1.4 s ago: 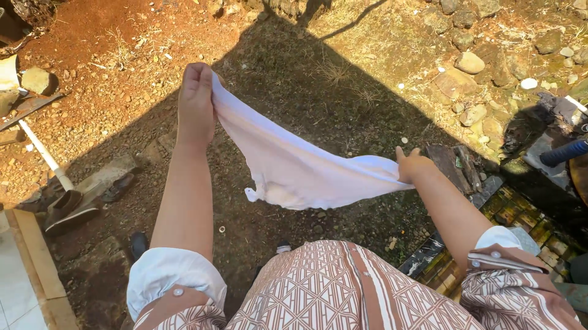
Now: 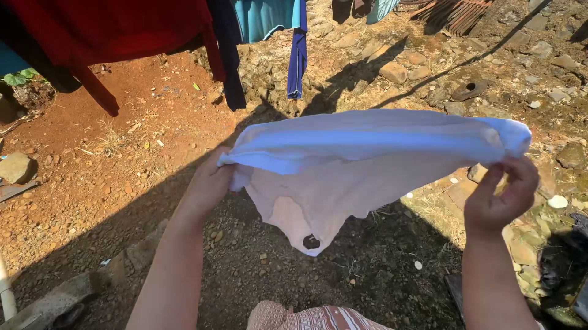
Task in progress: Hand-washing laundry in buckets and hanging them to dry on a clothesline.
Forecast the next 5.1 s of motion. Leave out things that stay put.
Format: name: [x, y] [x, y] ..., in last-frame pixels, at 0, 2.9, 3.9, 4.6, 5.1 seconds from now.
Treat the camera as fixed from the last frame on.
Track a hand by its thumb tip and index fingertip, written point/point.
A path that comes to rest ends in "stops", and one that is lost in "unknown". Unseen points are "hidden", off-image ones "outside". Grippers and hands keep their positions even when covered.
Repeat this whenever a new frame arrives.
white undershirt: [354, 165] hidden outside outside outside

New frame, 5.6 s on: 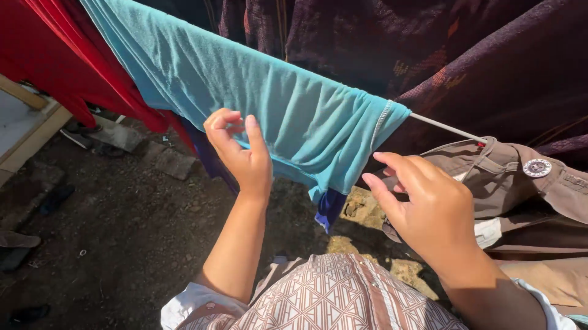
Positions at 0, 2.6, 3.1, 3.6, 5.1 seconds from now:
turquoise shirt: [266, 101] hidden [311, 169] hidden hidden

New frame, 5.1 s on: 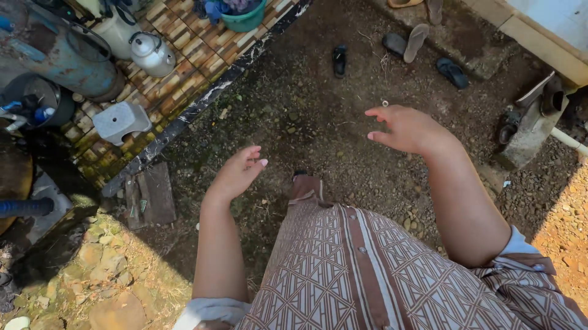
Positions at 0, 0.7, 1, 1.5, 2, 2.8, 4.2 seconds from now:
left hand: [262, 158]/[259, 145] [301, 6]/[298, 5] outside outside outside outside outside
right hand: [371, 136]/[369, 111] outside outside outside outside outside outside

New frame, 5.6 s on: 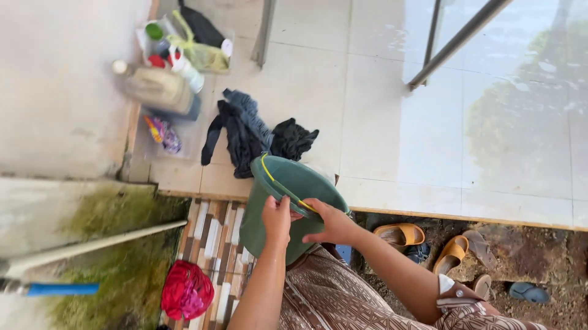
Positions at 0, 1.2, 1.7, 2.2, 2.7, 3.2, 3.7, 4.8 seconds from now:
dark green bucket with yellow handle: [289, 206] [277, 155] [206, 253] [149, 302] [146, 289] [146, 274] [135, 275] [135, 309]
blue tap handle: hidden outside outside outside [20, 255] [37, 256] stops
left hand: [288, 194]/[288, 200] [234, 133]/[241, 133] [176, 282]/[171, 282] outside outside outside outside [84, 329]/[103, 322]
right hand: [304, 237]/[302, 205] [275, 143]/[281, 134] [192, 328]/[186, 306] [3, 290]/[34, 242] [21, 257]/[51, 249] [111, 287]/[100, 273] [130, 269]/[128, 278] outside/[122, 326]

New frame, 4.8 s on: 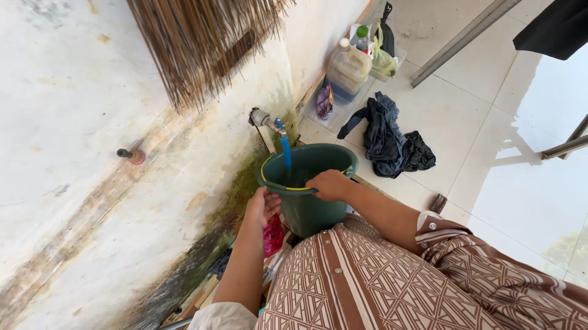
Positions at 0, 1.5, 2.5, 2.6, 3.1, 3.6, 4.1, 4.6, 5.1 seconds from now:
dark green bucket with yellow handle: [310, 188] [314, 175] [316, 182] [325, 186] [409, 149] outside outside outside [444, 98]
left hand: [265, 187]/[273, 191] [287, 159]/[279, 150] [274, 124]/[275, 114] [277, 123]/[278, 111] [386, 110]/[381, 101] [395, 85]/[389, 84] [383, 71]/[382, 69] [382, 77]/[383, 77] [401, 98]/[400, 99]
right hand: [316, 196]/[310, 189] [325, 191]/[316, 184] [322, 194]/[314, 186] [331, 194]/[323, 185] [411, 144]/[411, 137] outside outside outside [460, 75]/[461, 76]

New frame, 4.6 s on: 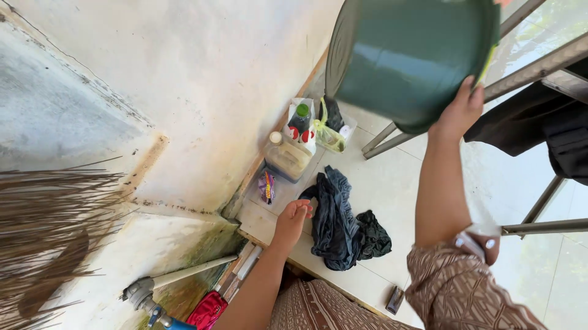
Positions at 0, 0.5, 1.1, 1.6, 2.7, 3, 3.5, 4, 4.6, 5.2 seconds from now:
dark green bucket with yellow handle: [412, 57] [370, 258] outside outside outside outside outside outside outside outside
blue tap handle: [155, 316] [155, 316] [155, 316] [155, 316] [155, 316] [160, 302] [167, 297] [177, 287] stops
left hand: [305, 208]/[308, 203] [325, 241]/[327, 234] [348, 321]/[324, 289] outside/[352, 329] outside outside outside outside outside outside
right hand: [470, 78]/[462, 79] [386, 233]/[389, 230] outside outside outside/[230, 311] [152, 312]/[172, 295] [157, 310]/[166, 307] outside/[205, 309] [196, 324]/[199, 321] outside/[210, 318]

